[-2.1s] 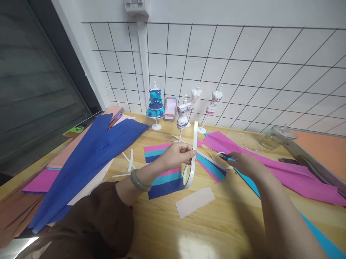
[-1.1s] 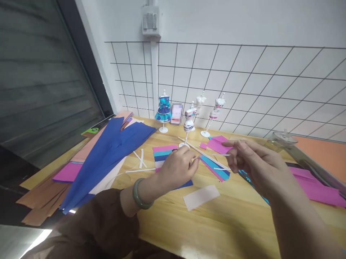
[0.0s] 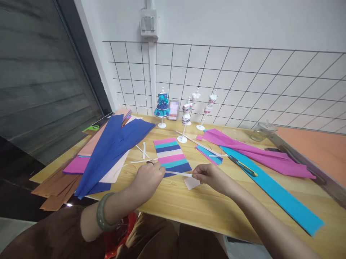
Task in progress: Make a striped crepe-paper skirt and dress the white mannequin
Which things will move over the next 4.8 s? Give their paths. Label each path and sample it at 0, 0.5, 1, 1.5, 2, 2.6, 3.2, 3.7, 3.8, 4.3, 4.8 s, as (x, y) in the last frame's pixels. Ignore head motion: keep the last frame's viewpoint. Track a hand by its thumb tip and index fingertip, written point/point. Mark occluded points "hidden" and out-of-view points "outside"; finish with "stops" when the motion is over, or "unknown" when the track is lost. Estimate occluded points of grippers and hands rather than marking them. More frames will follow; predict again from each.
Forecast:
white tape roll: hidden hidden hidden (143, 169) (145, 168) (146, 167) (144, 169) (151, 180) (153, 184) (143, 186) (165, 180)
black and yellow thread snips: (235, 160) (235, 160) (235, 160) (235, 160) (235, 160) (235, 160) (235, 160) (235, 160) (235, 160) (236, 160) (228, 172)
left hand: (158, 173)/(160, 174) (163, 174)/(167, 177) (161, 172)/(163, 176) (160, 173)/(162, 175) (161, 173)/(160, 177) (159, 175)/(161, 177) (160, 174)/(160, 178) (164, 176)/(162, 179) (165, 178)/(160, 181) (146, 173)/(140, 176) (168, 171)/(163, 173)
right hand: (195, 176)/(195, 180) (194, 173)/(194, 178) (193, 169)/(195, 163) (192, 169)/(192, 163) (192, 169)/(191, 164) (192, 169)/(190, 164) (193, 168)/(191, 163) (197, 162)/(197, 157) (199, 160)/(198, 156) (241, 161)/(240, 163) (234, 174)/(228, 175)

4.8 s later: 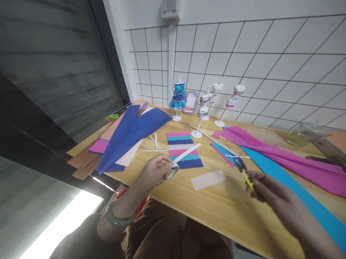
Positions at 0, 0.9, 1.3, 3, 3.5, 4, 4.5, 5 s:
white tape roll: (172, 172) hidden hidden (145, 136) (157, 133) stops
black and yellow thread snips: (246, 176) (188, 181) (187, 181) (244, 180) (243, 168) (243, 156) (242, 144) (227, 148)
cut strip of white tape: hidden hidden hidden (223, 172) (215, 167) (208, 162) (201, 157) (203, 168)
left hand: (175, 163)/(171, 165) (186, 174)/(183, 175) (185, 174)/(182, 176) (155, 139)/(155, 129) (164, 137)/(165, 127) (206, 161)/(207, 151) (205, 161)/(200, 165) (207, 173)/(201, 175)
right hand: (253, 179)/(245, 179) (191, 185)/(185, 185) (191, 185)/(187, 185) (244, 186)/(240, 185) unknown

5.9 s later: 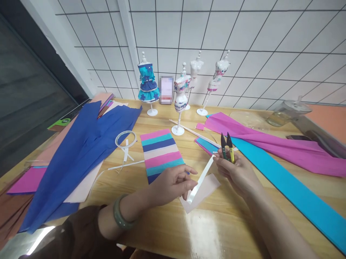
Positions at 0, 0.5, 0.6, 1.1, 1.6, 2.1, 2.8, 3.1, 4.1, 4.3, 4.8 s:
black and yellow thread snips: (228, 149) (222, 151) (221, 151) (218, 150) (200, 172) (197, 179) (195, 179) (194, 163) (197, 172) (198, 171) (196, 175)
cut strip of white tape: (201, 179) (198, 184) (198, 186) (202, 193) (172, 147) (169, 145) (173, 147) (165, 143) (180, 151) (171, 145) (167, 142)
left hand: (198, 186)/(197, 176) (197, 195)/(193, 198) (198, 198)/(194, 201) (200, 203)/(194, 206) (178, 153)/(179, 159) (174, 151)/(175, 154) (179, 156)/(180, 160) (172, 149)/(172, 153) (183, 162)/(185, 166) (176, 154)/(176, 155) (174, 149)/(173, 152)
right hand: (212, 157)/(218, 156) (207, 160)/(212, 157) (206, 160)/(211, 158) (215, 152)/(212, 155) (199, 163)/(192, 174) (195, 166)/(188, 179) (193, 169)/(187, 182) (193, 168)/(194, 173) (192, 175)/(194, 170) (192, 175)/(195, 171) (196, 170)/(194, 184)

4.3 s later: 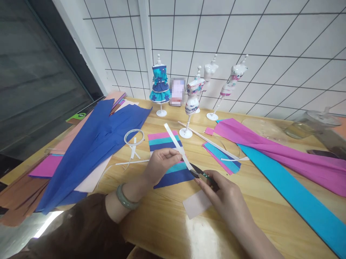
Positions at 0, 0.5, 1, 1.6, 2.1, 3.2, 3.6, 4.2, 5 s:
black and yellow thread snips: (204, 176) (202, 181) (202, 182) (197, 175) (198, 176) (197, 174) stops
left hand: (183, 156)/(182, 158) (181, 152)/(180, 154) (187, 159)/(187, 163) (186, 158)/(187, 162) (187, 159)/(187, 163) (187, 159)/(187, 162) (187, 159)/(187, 163) (187, 159)/(187, 163) (185, 160)/(191, 164)
right hand: (198, 180)/(200, 176) (202, 175)/(199, 190) (199, 174)/(194, 187) (198, 176)/(196, 186) (199, 175)/(196, 187) (198, 174)/(196, 188) (198, 174)/(196, 188) (197, 174)/(196, 188) (198, 173)/(199, 188)

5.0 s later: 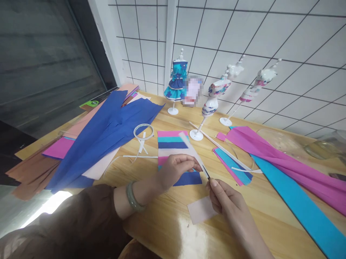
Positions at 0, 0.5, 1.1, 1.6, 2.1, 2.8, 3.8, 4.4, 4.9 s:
black and yellow thread snips: (208, 176) (206, 177) (207, 180) (229, 179) (232, 180) (236, 183) (217, 192) (212, 191) (212, 192)
cut strip of white tape: (194, 153) (193, 154) (190, 150) (195, 157) (198, 162) (199, 164) (194, 153) (197, 156) (196, 159)
left hand: (198, 163)/(203, 167) (200, 165)/(200, 168) (198, 160)/(196, 164) (202, 167)/(199, 171) (207, 174)/(200, 177) (205, 176)/(202, 178) (202, 166)/(200, 169) (205, 172)/(201, 174) (206, 172)/(201, 174)
right hand: (210, 179)/(208, 194) (209, 181)/(206, 194) (210, 182)/(206, 194) (211, 181)/(216, 182) (212, 184)/(218, 184) (212, 185)/(217, 184) (218, 180)/(206, 196) (214, 181)/(201, 192) (214, 180)/(201, 193)

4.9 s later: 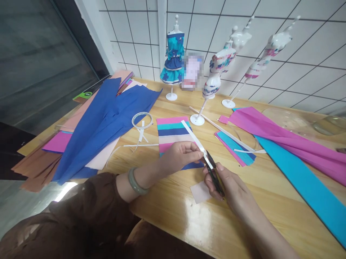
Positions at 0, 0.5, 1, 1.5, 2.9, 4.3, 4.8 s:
black and yellow thread snips: (214, 173) (212, 172) (210, 166) (209, 165) (215, 163) (213, 169) (231, 160)
cut strip of white tape: (197, 142) (200, 145) (200, 144) (199, 144) (207, 145) (197, 143) (197, 143)
left hand: (208, 155)/(202, 158) (209, 160)/(204, 162) (208, 159)/(203, 162) (208, 160)/(203, 162) (205, 155)/(204, 159) (201, 148)/(197, 150) (200, 146)/(197, 148)
right hand: (216, 162)/(203, 175) (215, 162)/(205, 174) (213, 162)/(205, 175) (212, 161)/(205, 175) (216, 160)/(210, 173) (215, 160)/(204, 173) (212, 167)/(219, 165)

